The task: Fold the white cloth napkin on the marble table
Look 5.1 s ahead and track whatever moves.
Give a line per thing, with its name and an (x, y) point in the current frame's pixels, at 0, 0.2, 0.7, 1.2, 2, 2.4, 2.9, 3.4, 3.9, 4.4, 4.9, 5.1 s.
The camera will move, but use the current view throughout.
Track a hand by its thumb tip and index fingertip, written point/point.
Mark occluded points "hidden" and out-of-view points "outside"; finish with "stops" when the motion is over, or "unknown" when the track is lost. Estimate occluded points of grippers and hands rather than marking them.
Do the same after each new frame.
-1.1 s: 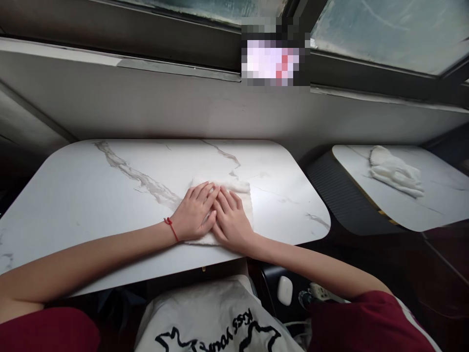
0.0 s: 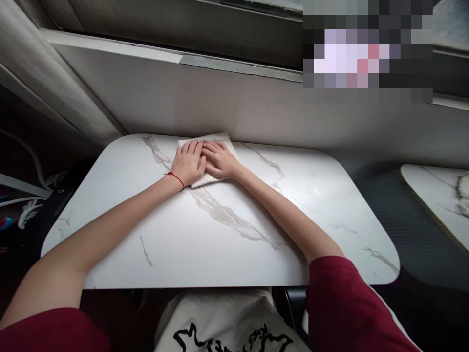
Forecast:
folded white cloth napkin: (207, 160) (206, 160) (210, 168) (200, 212) (149, 224) (148, 179) (139, 159) (142, 168) (130, 246) (140, 224) (180, 165) (180, 163)
left hand: (204, 158)/(204, 142) (204, 157)/(202, 142) (204, 166)/(204, 150) (186, 211)/(193, 185) (137, 226)/(134, 199) (134, 177)/(135, 161) (128, 157)/(127, 144) (130, 168)/(130, 156) (122, 261)/(115, 232) (136, 234)/(125, 212) (172, 164)/(171, 154) (173, 164)/(171, 151)
right hand: (202, 164)/(194, 152) (201, 162)/(194, 152) (202, 171)/(196, 158) (185, 219)/(181, 197) (136, 238)/(127, 216) (138, 186)/(127, 170) (130, 163)/(122, 152) (133, 175)/(124, 162) (128, 270)/(114, 247) (136, 243)/(123, 226) (175, 170)/(165, 159) (177, 169)/(167, 156)

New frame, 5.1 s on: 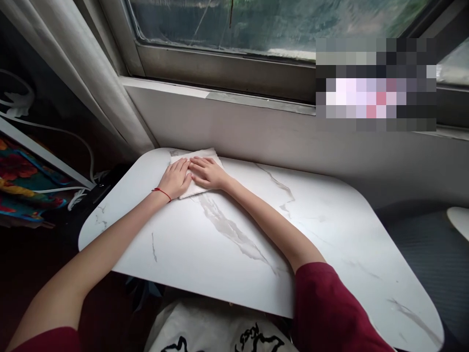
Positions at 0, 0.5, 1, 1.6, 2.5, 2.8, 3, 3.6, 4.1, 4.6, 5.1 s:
folded white cloth napkin: (196, 173) (200, 175) (213, 204) (203, 246) (228, 187) (231, 183) (232, 185) (227, 218) (227, 216) (227, 244) (250, 195)
left hand: (190, 173)/(191, 162) (191, 177)/(192, 167) (203, 196)/(202, 190) (204, 223)/(189, 220) (215, 212)/(222, 190) (214, 206)/(222, 188) (213, 203)/(220, 190) (217, 210)/(228, 196) (222, 226)/(237, 201) (227, 264)/(237, 230) (249, 199)/(258, 183)
right hand: (193, 178)/(187, 166) (193, 181)/(188, 169) (210, 211)/(201, 195) (199, 260)/(189, 234) (224, 192)/(218, 179) (227, 186)/(222, 174) (226, 189)/(222, 175) (217, 221)/(219, 205) (214, 226)/(206, 214) (210, 265)/(195, 231) (239, 201)/(226, 189)

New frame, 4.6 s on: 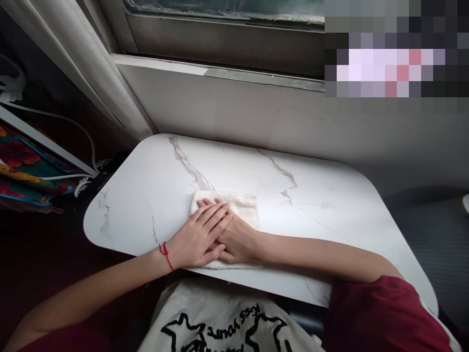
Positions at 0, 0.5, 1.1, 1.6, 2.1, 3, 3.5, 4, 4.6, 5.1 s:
folded white cloth napkin: (225, 228) (250, 181) (267, 165) (266, 164) (266, 165) (303, 242) (316, 181) (311, 172) (333, 222) (360, 263)
left hand: (225, 247)/(235, 214) (249, 184)/(258, 169) (268, 164)/(264, 147) (268, 165)/(263, 150) (270, 166)/(266, 152) (305, 254)/(307, 219) (313, 179)/(324, 167) (309, 168)/(315, 155) (337, 231)/(342, 201) (351, 281)/(365, 238)
right hand: (208, 248)/(193, 216) (238, 187)/(225, 176) (254, 169)/(245, 161) (255, 168)/(245, 159) (256, 169)/(246, 158) (294, 251)/(278, 231) (300, 181)/(295, 171) (301, 168)/(294, 166) (322, 219)/(312, 205) (339, 252)/(329, 230)

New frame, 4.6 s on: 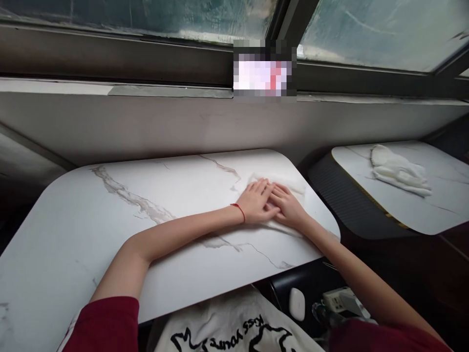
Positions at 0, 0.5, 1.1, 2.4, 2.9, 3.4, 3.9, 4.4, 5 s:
folded white cloth napkin: (272, 202) (295, 228) (270, 179) (290, 195) (302, 214) (255, 167) (254, 171) (246, 234) (214, 180)
left hand: (276, 209)/(273, 184) (295, 244)/(293, 206) (261, 189)/(259, 173) (268, 211)/(273, 192) (272, 219)/(280, 204) (261, 196)/(248, 171) (255, 189)/(244, 163) (249, 272)/(235, 233) (221, 201)/(206, 178)
right hand: (265, 204)/(255, 195) (282, 225)/(270, 211) (263, 175)/(253, 170) (280, 189)/(273, 177) (286, 204)/(283, 189) (249, 168)/(242, 158) (247, 171)/(240, 161) (238, 245)/(225, 222) (206, 186)/(196, 174)

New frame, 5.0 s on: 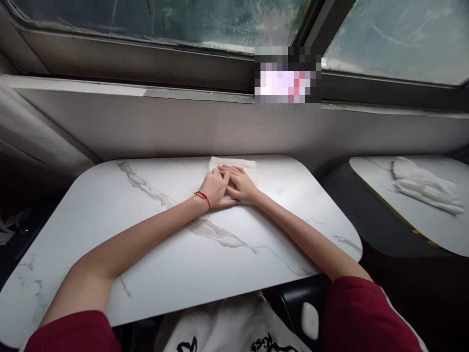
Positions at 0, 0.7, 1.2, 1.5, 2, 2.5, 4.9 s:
folded white cloth napkin: (232, 180) (224, 170) (225, 173) (231, 209) (229, 227) (201, 180) (149, 222)
left hand: (238, 201)/(224, 178) (226, 181)/(211, 164) (222, 172)/(215, 164) (235, 214)/(228, 200) (242, 230)/(226, 213) (201, 176)/(193, 171) (178, 225)/(191, 202)
right hand: (224, 185)/(215, 173) (216, 175)/(207, 164) (215, 179)/(209, 167) (220, 222)/(214, 198) (218, 249)/(205, 221) (195, 193)/(184, 183) unknown

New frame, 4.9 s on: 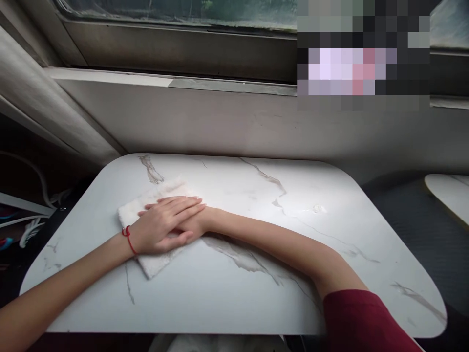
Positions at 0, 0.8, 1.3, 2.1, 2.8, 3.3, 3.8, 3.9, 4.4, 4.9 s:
folded white cloth napkin: (159, 225) (157, 170) (149, 196) (124, 226) (143, 177) (121, 223) (122, 258) (127, 246) (180, 172) (189, 169)
left hand: (190, 232)/(206, 208) (159, 175)/(159, 158) (147, 206)/(150, 184) (129, 231)/(123, 206) (140, 177)/(142, 164) (118, 224)/(119, 203) (122, 275)/(119, 239) (130, 258)/(126, 224) (180, 176)/(179, 161) (189, 171)/(187, 156)

